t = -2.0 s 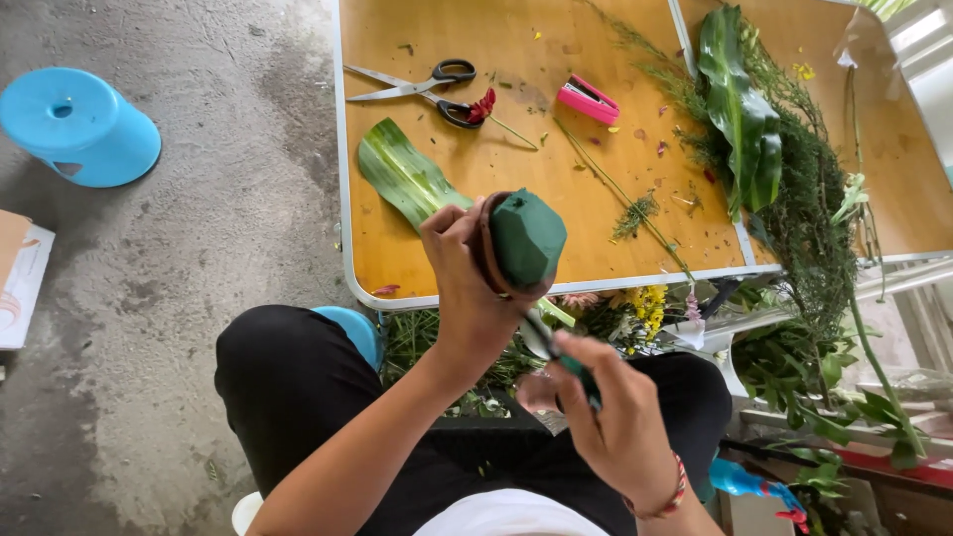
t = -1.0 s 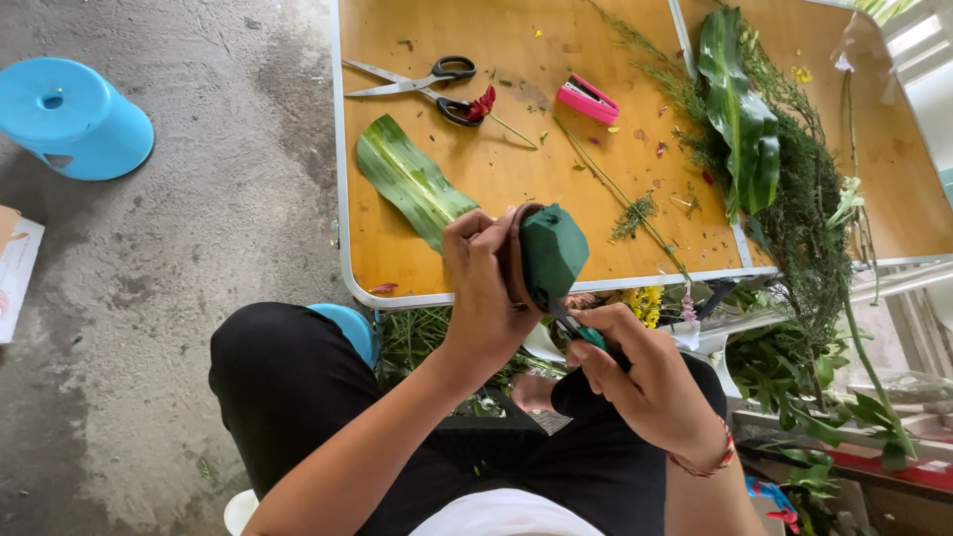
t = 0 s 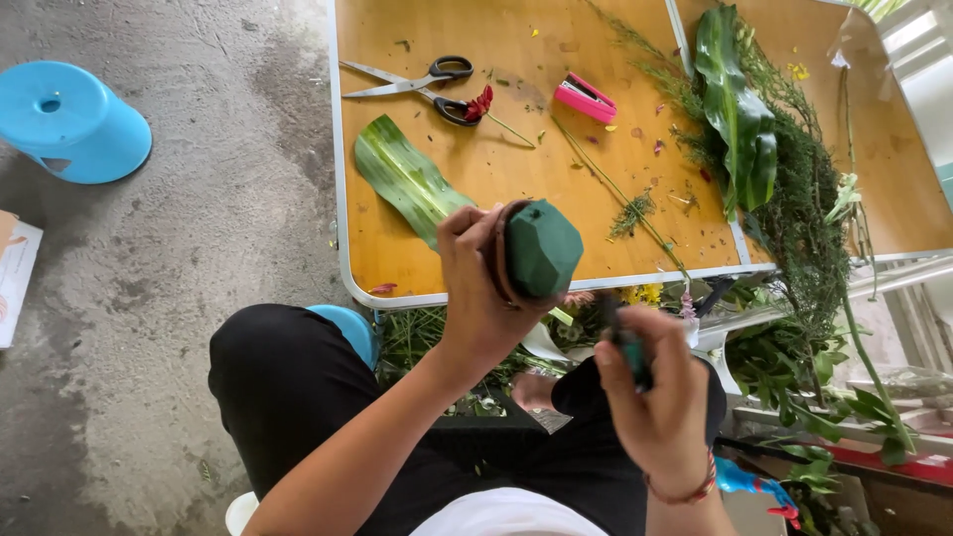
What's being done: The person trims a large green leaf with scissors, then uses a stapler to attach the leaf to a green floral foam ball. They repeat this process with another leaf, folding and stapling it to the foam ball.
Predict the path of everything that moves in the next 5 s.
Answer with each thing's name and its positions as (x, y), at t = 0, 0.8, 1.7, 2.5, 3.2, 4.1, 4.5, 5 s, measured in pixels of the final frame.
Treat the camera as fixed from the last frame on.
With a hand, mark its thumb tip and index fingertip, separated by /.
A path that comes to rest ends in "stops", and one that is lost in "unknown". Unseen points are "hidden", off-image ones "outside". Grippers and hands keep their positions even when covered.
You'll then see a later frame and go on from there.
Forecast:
brown pot with green floral foam: (536, 253) (561, 277) (526, 243) (531, 249) (555, 266) (561, 278) (578, 300) (570, 289)
green utility knife: (630, 350) (636, 298) (573, 307) (585, 314) (621, 294) (622, 326) (645, 310) (633, 341)
left hand: (566, 281)/(501, 214) (587, 307)/(538, 232) (562, 276)/(494, 205) (554, 268)/(500, 212) (571, 288)/(531, 233) (566, 291)/(542, 253) (560, 295)/(569, 283) (550, 279)/(562, 269)
right hand: (603, 347)/(619, 323) (563, 309)/(601, 262) (575, 326)/(580, 288) (583, 334)/(587, 296) (617, 316)/(625, 279) (618, 349)/(624, 307) (644, 332)/(651, 296) (634, 366)/(638, 324)

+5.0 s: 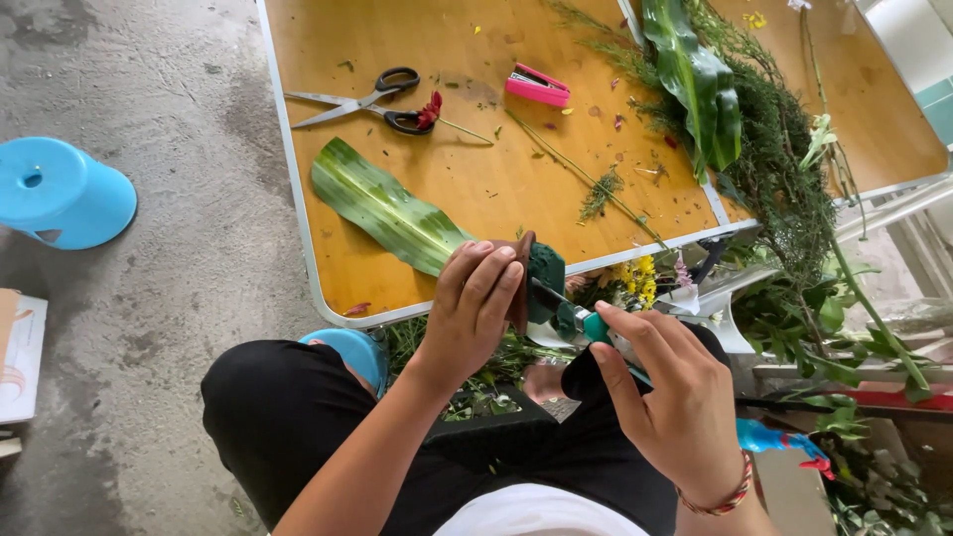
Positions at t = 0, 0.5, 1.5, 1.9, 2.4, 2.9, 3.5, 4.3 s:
brown pot with green floral foam: (533, 283) (529, 286) (495, 280) (442, 240) (469, 250) (496, 263) (512, 275) (540, 318)
green utility knife: (596, 326) (599, 313) (664, 280) (619, 429) (604, 377) (553, 321) (575, 326) (604, 327)
left hand: (515, 275)/(519, 266) (512, 286)/(520, 280) (520, 296)/(452, 247) (443, 296)/(445, 196) (477, 299)/(446, 211) (509, 316)/(478, 232) (519, 324)/(500, 242) (531, 377)/(542, 276)
right hand: (600, 351)/(598, 309) (601, 331)/(598, 299) (663, 299)/(674, 282) (637, 424)/(596, 449) (598, 389)/(593, 341) (558, 337)/(551, 296) (576, 344)/(571, 303) (603, 339)/(595, 287)

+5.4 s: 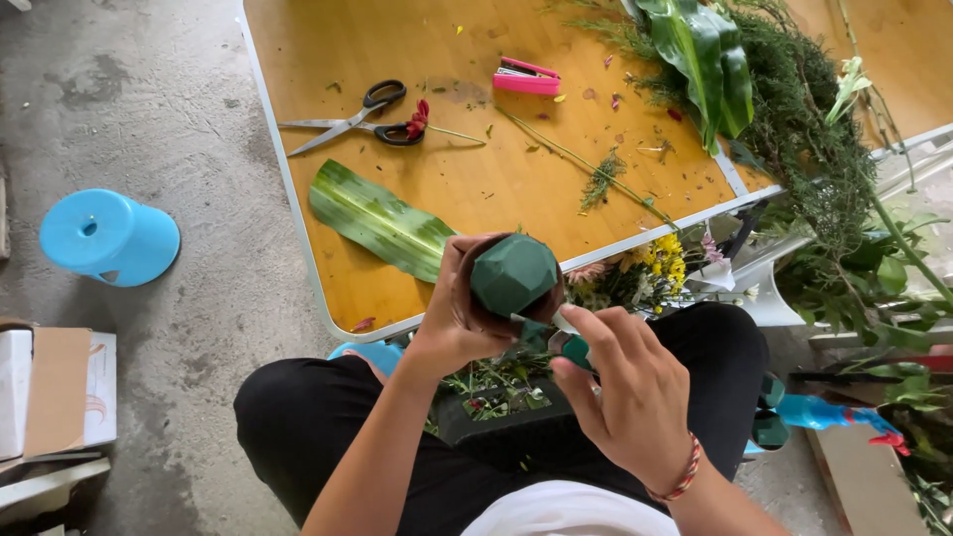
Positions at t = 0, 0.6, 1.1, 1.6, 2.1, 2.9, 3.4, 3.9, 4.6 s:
brown pot with green floral foam: (511, 280) (508, 272) (511, 274) (514, 275) (513, 291) (434, 246) (501, 279) (530, 298) (473, 263)
green utility knife: (573, 347) (563, 332) (563, 328) (561, 317) (599, 288) (561, 400) (550, 325) (598, 272) (562, 395)
left hand: (516, 332)/(495, 249) (517, 319)/(489, 246) (525, 322)/(492, 252) (527, 324)/(498, 254) (530, 337)/(496, 256) (473, 264)/(391, 241) (533, 308)/(462, 263) (555, 332)/(489, 276) (517, 277)/(434, 244)
right hand: (557, 360)/(563, 313) (551, 343)/(547, 294) (553, 335)/(553, 291) (551, 323)/(557, 275) (597, 310)/(602, 246) (553, 369)/(527, 409) (545, 341)/(544, 282) (601, 288)/(609, 229) (556, 406)/(544, 354)

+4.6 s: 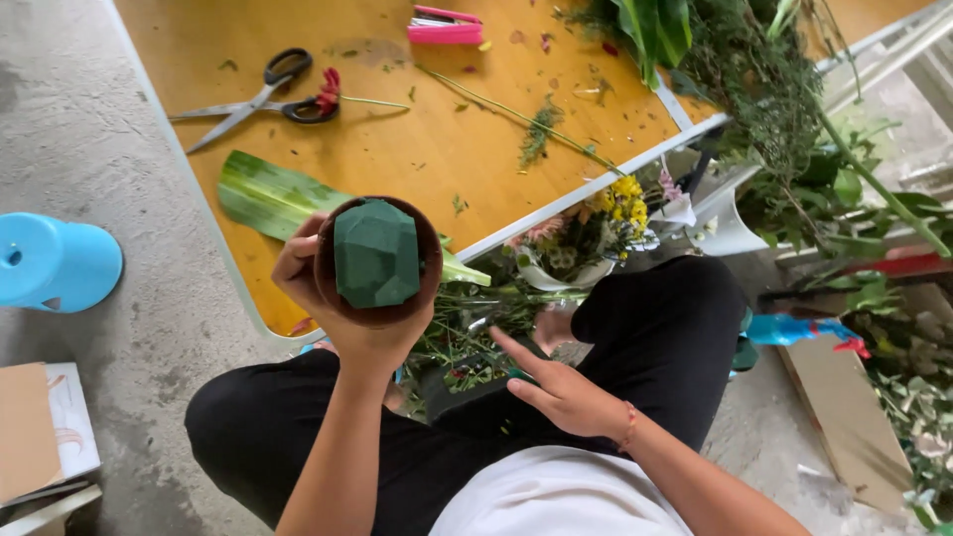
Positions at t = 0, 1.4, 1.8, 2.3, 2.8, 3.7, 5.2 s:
brown pot with green floral foam: (377, 258) (537, 320) (571, 341) (533, 315) (512, 173) (404, 122) (396, 132)
green utility knife: (515, 369) (550, 400) (572, 424) (568, 374) (564, 369) (550, 349) (521, 345)
long striped green leaf: (310, 208) (310, 208) (310, 208) (310, 208) (310, 208) (310, 208) (336, 183)
left hand: (433, 264)/(323, 246) (570, 379)/(539, 311) (596, 367)/(562, 304) (558, 335)/(516, 285) (569, 189)/(481, 122) (412, 165)/(388, 46) (213, 171)/(182, 176)
right hand: (510, 381)/(494, 329) (551, 336)/(548, 337) (588, 345)/(538, 351) (574, 321)/(568, 344) (568, 325)/(546, 343) (548, 324)/(527, 341) (499, 331)/(506, 347)

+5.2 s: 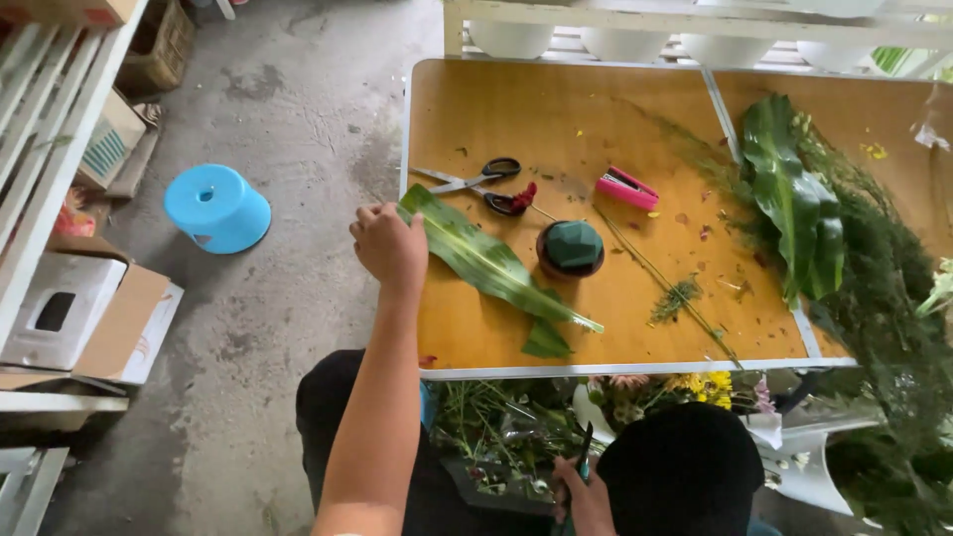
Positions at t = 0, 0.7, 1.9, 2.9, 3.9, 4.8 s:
green utility knife: (575, 479) (620, 435) (576, 490) (626, 484) stops
long striped green leaf: (487, 262) (474, 332) (489, 385) (499, 384) (507, 373) (504, 375)
left hand: (418, 217)/(395, 211) (423, 246)/(404, 219) (492, 284)/(445, 237) (529, 456)/(512, 354) (513, 466)/(514, 365) (447, 287)/(408, 224)
right hand: (558, 455)/(559, 474) (601, 403)/(596, 413) (544, 469)/(566, 465) (598, 460)/(588, 443) (603, 456)/(605, 450) (595, 463)/(594, 450)

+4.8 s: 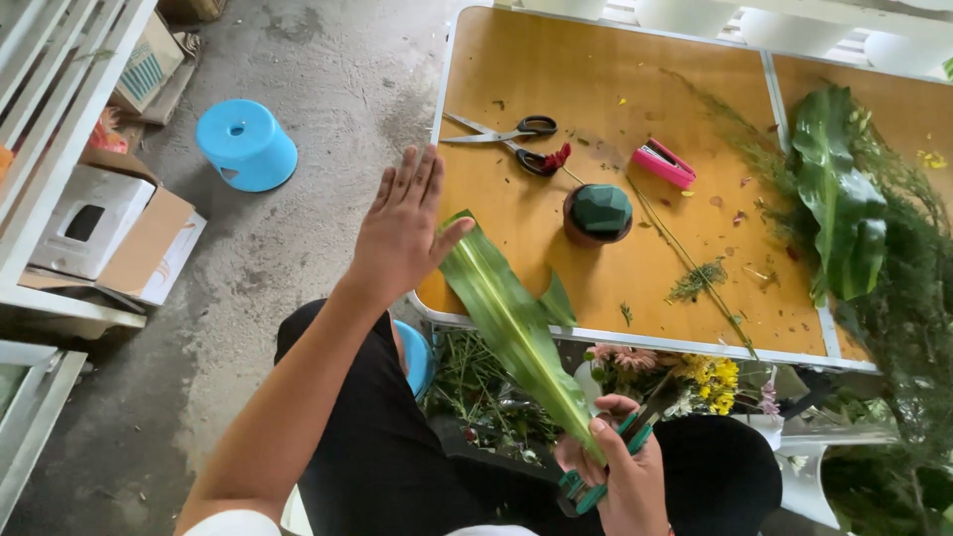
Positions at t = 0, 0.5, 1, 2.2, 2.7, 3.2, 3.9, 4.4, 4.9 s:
green utility knife: (622, 439) (617, 443) (618, 447) (621, 443) (580, 464) (588, 474) (609, 421) (611, 423) (648, 329)
long striped green leaf: (514, 328) (514, 327) (510, 320) (555, 269) (522, 312) (526, 315) (567, 284) (553, 269) (577, 287)
left hand: (471, 222)/(439, 156) (511, 345)/(494, 273) (348, 201)/(364, 180) (370, 407)/(386, 351) (516, 382)/(528, 297) (478, 235)/(447, 173) (541, 205)/(534, 173) (551, 226)/(543, 202) (574, 267)/(580, 253)
right hand: (593, 419)/(594, 407) (587, 418)/(589, 414) (589, 416)/(583, 393) (596, 405)/(602, 389) (578, 438)/(562, 414) (594, 458)/(570, 422) (593, 404)/(594, 392) (620, 385)/(614, 393) (632, 333)/(651, 301)

